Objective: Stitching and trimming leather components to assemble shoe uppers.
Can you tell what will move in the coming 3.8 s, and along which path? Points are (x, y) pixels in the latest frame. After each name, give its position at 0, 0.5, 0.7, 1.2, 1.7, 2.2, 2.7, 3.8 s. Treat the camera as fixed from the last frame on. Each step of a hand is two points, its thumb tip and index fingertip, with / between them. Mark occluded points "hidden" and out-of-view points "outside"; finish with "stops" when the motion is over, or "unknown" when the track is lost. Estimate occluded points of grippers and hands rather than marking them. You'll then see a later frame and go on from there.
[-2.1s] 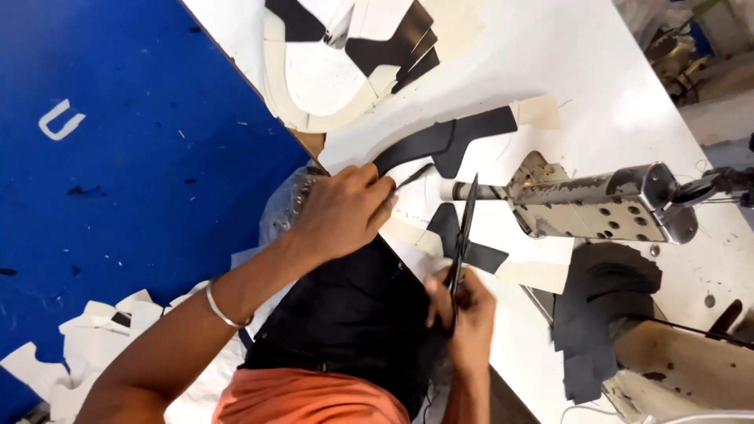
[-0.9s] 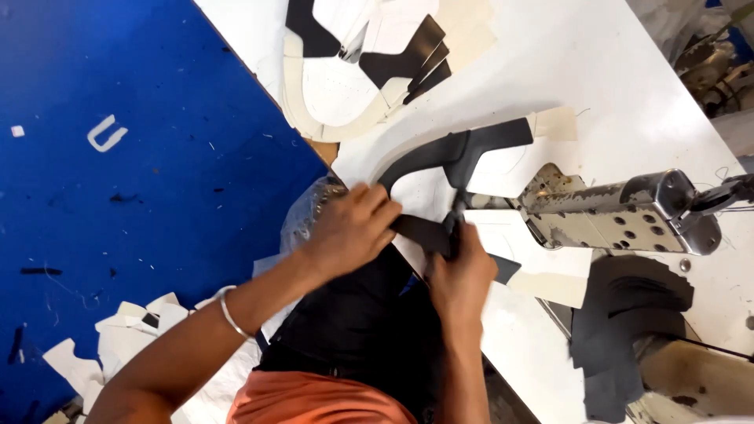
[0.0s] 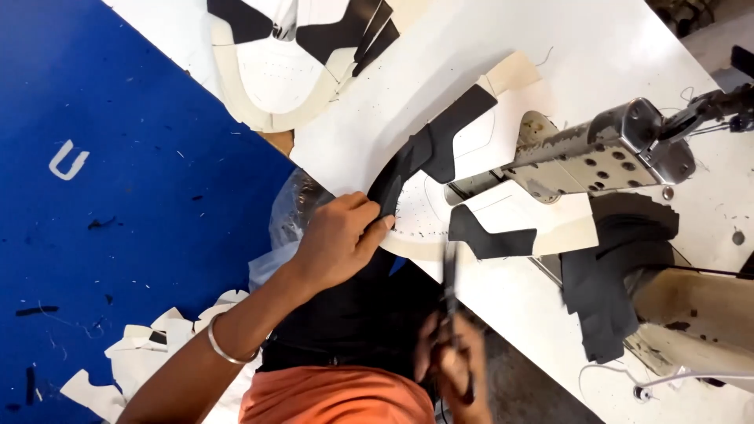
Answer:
black-handled scissors: (449, 309) (413, 308) (411, 304) (413, 311) (414, 309) (412, 312) (453, 325) (501, 260)
curved black leather strip: (391, 188) (392, 191) (391, 190) (392, 191) (391, 192) (392, 196) (388, 188) (408, 198)
left hand: (391, 221)/(371, 227) (394, 227)/(377, 226) (393, 227)/(375, 227) (393, 230)/(374, 232) (394, 229)/(374, 232) (394, 233)/(374, 235) (388, 230)/(372, 229) (407, 253)/(398, 243)
right hand: (449, 347)/(426, 329) (450, 344)/(402, 345) (444, 339)/(399, 338) (446, 348)/(405, 343) (453, 344)/(404, 350) (455, 346)/(405, 353) (444, 367)/(442, 360) (472, 293)/(496, 263)

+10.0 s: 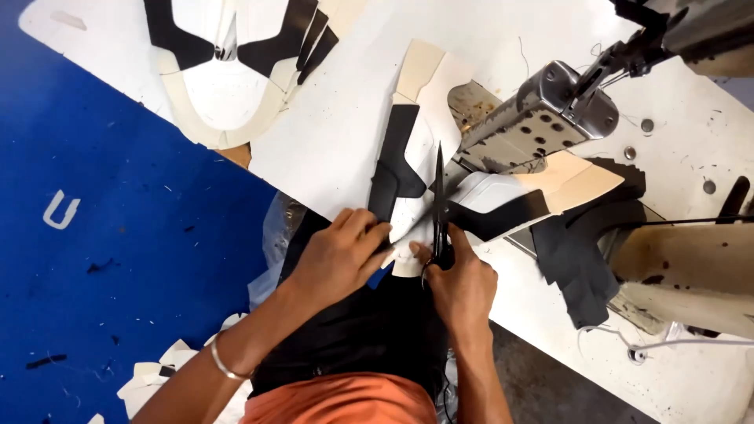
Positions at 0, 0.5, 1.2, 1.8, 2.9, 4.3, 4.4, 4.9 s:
black-handled scissors: (439, 210) (422, 324) (424, 312) (433, 222) (486, 273) (432, 335) (474, 344) (464, 247)
white, cream and black shoe upper: (445, 192) (445, 197) (446, 189) (436, 185) (468, 210) (465, 212) (466, 215) (463, 220)
curved black leather strip: (391, 241) (405, 229) (405, 229) (373, 189) (451, 261) (442, 244) (452, 235) (440, 211)
left hand: (389, 241)/(378, 230) (400, 249)/(388, 247) (387, 252)/(389, 238) (374, 207)/(353, 223) (434, 280)/(430, 262) (430, 269)/(409, 266) (428, 271)/(411, 267) (426, 231)/(405, 231)
right hand: (419, 249)/(446, 232) (457, 363)/(409, 355) (442, 349)/(419, 347) (409, 257)/(438, 245) (459, 280)/(466, 281) (461, 377)/(425, 369) (453, 363)/(442, 358) (443, 277)/(467, 273)

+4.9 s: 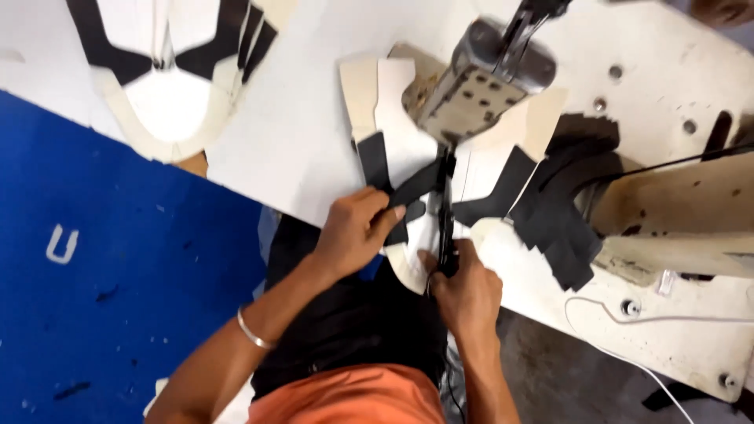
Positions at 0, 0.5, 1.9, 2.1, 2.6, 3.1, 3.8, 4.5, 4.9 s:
black-handled scissors: (445, 221) (444, 304) (436, 208) (443, 219) (413, 291) (414, 291) (435, 205) (404, 284) (411, 274)
white, cream and black shoe upper: (438, 194) (439, 188) (434, 186) (436, 183) (437, 184) (435, 182) stops
curved black leather strip: (412, 188) (425, 183) (419, 159) (428, 199) (421, 164) (429, 170) (442, 255) (398, 135) (404, 138)
left hand: (401, 210)/(381, 213) (406, 231)/(386, 232) (398, 204)/(372, 205) (400, 221)/(386, 216) (398, 214)/(375, 218) (395, 218)/(381, 217) (380, 229)/(391, 210) (387, 193)/(370, 201) (389, 198)/(374, 206)
right hand: (428, 254)/(452, 247) (458, 350)/(426, 332) (418, 248)/(444, 241) (418, 253)/(440, 250) (452, 325)/(403, 328) (450, 322)/(405, 324) (421, 242)/(445, 233) (438, 314)/(394, 316) (448, 304)/(402, 308)

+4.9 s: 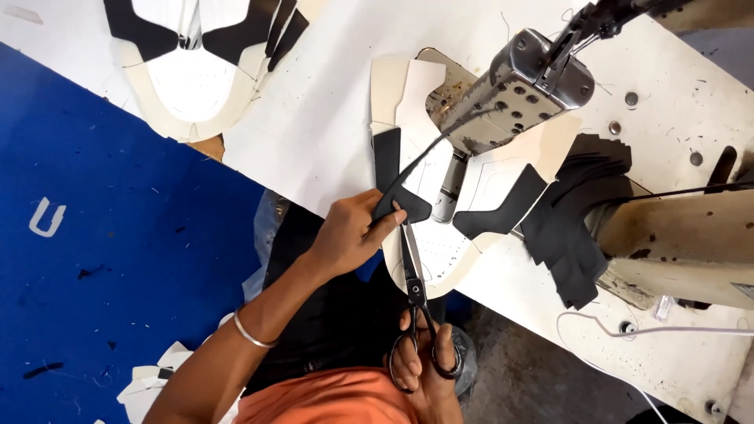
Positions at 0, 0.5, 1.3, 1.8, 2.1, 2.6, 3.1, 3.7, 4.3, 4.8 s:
black-handled scissors: (416, 290) (410, 288) (439, 228) (411, 291) (413, 281) (410, 282) (435, 217) (439, 229) (411, 274) (412, 276)
curved black leather strip: (422, 155) (434, 161) (404, 198) (407, 127) (398, 160) (389, 177) (400, 126) (398, 149) (395, 118) (430, 157)
left hand: (401, 214)/(385, 219) (399, 213)/(391, 214) (399, 209)/(390, 203) (404, 207)/(394, 205) (401, 214)/(393, 212) (392, 198)/(379, 205) (395, 212)/(387, 206) (395, 206)/(383, 198) (390, 195)/(381, 197) (391, 199)/(380, 203)
right hand: (451, 323)/(405, 323) (434, 320)/(403, 322) (423, 259)/(445, 260) (442, 331)/(398, 329) (452, 314)/(402, 315) (420, 333)/(408, 335) (414, 248)/(439, 250) (411, 259)/(429, 265) (460, 304)/(402, 312) (423, 315)/(406, 316)

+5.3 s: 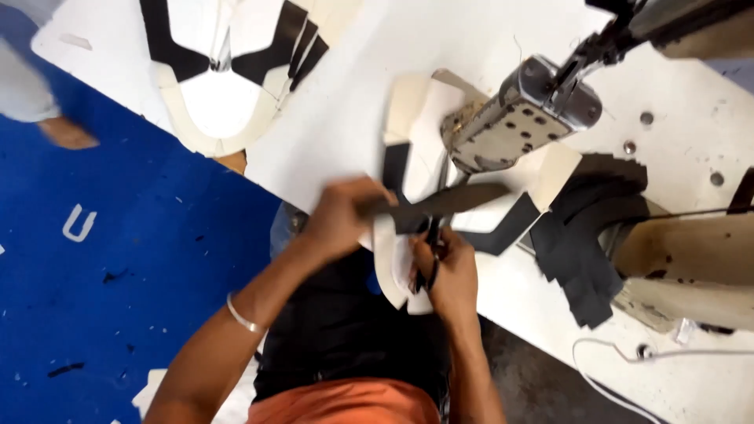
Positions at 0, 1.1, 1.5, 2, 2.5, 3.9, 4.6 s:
black-handled scissors: (432, 233) (407, 268) (435, 267) (427, 195) (398, 264) (413, 179) (389, 235)
white, cream and black shoe upper: (445, 214) (432, 210) (433, 204) (441, 203) (428, 203) (432, 192) (422, 198)
curved black leather strip: (430, 206) (375, 122) (397, 133) (380, 115) (350, 96) (322, 82) (332, 87)
left hand: (390, 206)/(384, 202) (386, 194)/(379, 198) (384, 196)/(375, 200) (371, 183)/(362, 178) (377, 178)/(370, 181) (356, 158)/(345, 167) (363, 162)/(357, 169)
right hand: (410, 241)/(412, 250) (444, 294)/(399, 304) (419, 298)/(413, 297) (398, 224)/(403, 233) (435, 287)/(388, 300) (388, 215)/(395, 226) (423, 252)/(382, 272)

